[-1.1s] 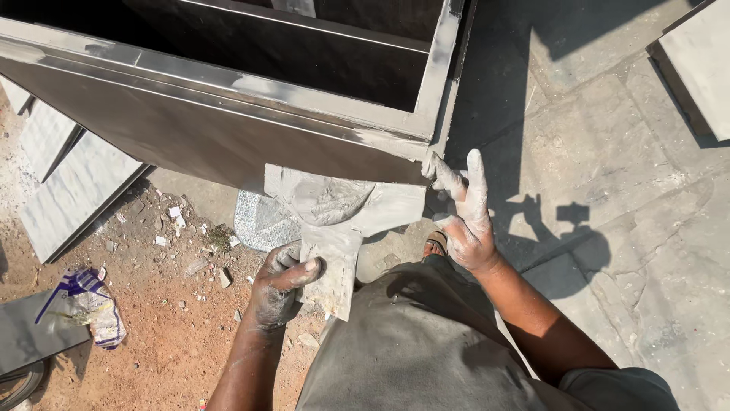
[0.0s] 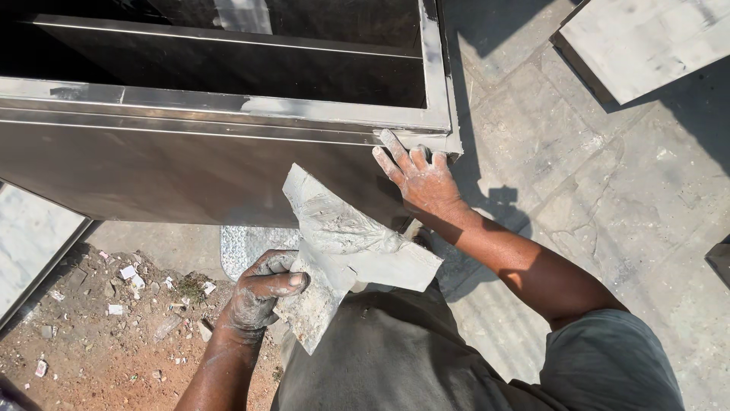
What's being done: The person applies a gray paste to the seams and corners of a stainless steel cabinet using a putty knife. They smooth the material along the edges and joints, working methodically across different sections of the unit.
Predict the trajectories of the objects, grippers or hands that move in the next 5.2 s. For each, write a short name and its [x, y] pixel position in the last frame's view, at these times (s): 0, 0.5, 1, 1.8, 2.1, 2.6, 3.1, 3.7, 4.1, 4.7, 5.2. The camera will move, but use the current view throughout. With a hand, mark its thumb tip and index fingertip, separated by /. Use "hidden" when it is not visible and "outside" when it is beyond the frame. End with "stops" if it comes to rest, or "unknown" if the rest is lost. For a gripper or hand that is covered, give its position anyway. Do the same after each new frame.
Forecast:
wide scraper blade loaded with gray paste: [349, 234] [322, 237] [352, 246] [397, 227] [422, 190] [376, 181] [407, 182] [429, 160] [537, 45] outside [317, 128]
small flat putty knife: [311, 304] [294, 313] [315, 310] [365, 284] [403, 267] [374, 258] [392, 253] [411, 204] [526, 106] outside [329, 65]
left hand: [292, 279]/[301, 258] [276, 285]/[281, 266] [300, 285]/[307, 268] [351, 251]/[365, 225] [375, 234]/[361, 210] [356, 244]/[339, 225] [373, 231]/[371, 215] [424, 168]/[416, 166] [517, 51]/[485, 60] [393, 5]/outside [322, 177]/[260, 136]
right hand: [404, 178]/[379, 147] [477, 195]/[468, 153] [421, 186]/[398, 155] [525, 224]/[537, 142] [542, 178]/[528, 105] [397, 188]/[393, 165] [438, 169]/[446, 145] [587, 154]/[615, 83] [545, 84]/[525, 76] [452, 6]/outside [397, 38]/[345, 65]

